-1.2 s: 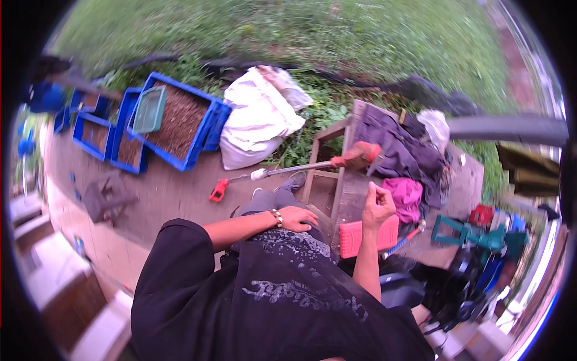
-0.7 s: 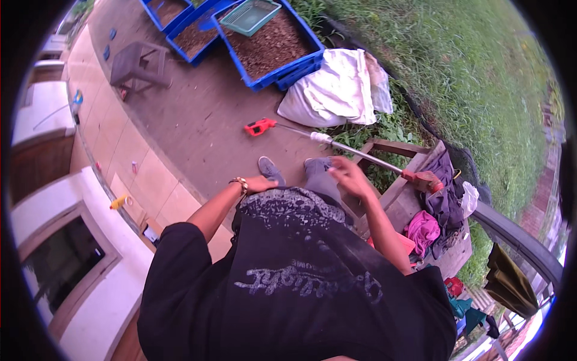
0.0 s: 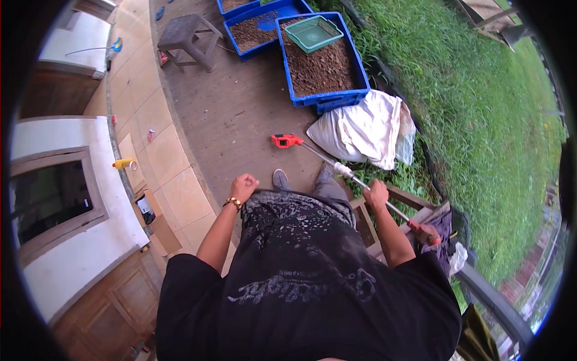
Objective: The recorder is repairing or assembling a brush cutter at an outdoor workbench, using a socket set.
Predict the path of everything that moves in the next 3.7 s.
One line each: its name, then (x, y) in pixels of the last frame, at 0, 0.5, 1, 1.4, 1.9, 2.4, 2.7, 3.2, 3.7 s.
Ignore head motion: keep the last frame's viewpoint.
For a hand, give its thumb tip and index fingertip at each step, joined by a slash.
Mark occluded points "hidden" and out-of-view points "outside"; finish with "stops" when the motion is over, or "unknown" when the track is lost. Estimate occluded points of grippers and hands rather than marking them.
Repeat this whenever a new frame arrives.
red-handled brush cutter with metal shaft: (343, 171) (337, 168) (310, 137) (289, 115) (234, 151) (182, 113) (178, 96) (151, 57) (120, 41)
left hand: (257, 183)/(253, 183) (252, 224)/(253, 224) (253, 216)/(256, 221) (148, 189)/(158, 173) (79, 203)/(85, 187) (69, 125)/(74, 132) (75, 106)/(78, 111) (67, 71)/(69, 74) (65, 53)/(67, 54)
right hand: (366, 188)/(372, 186) (372, 206)/(376, 202) (367, 176)/(371, 175) (326, 168)/(334, 168) (278, 148)/(281, 145) (212, 110)/(216, 107) (211, 88)/(216, 86) (175, 57)/(182, 53) (115, 43)/(120, 41)

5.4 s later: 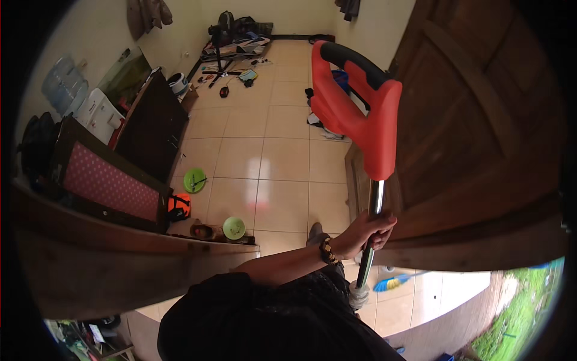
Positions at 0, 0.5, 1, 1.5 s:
red-handled brush cutter with metal shaft: (361, 287) (367, 189) (308, 100) (223, 2)
left hand: (394, 217)/(382, 228) (382, 101)/(372, 115) (290, 22)/(285, 33) (203, 1)/(207, 8)
right hand: (355, 281)/(356, 282) (354, 199)/(356, 200) (313, 132)/(315, 133) (303, 94)/(302, 93)

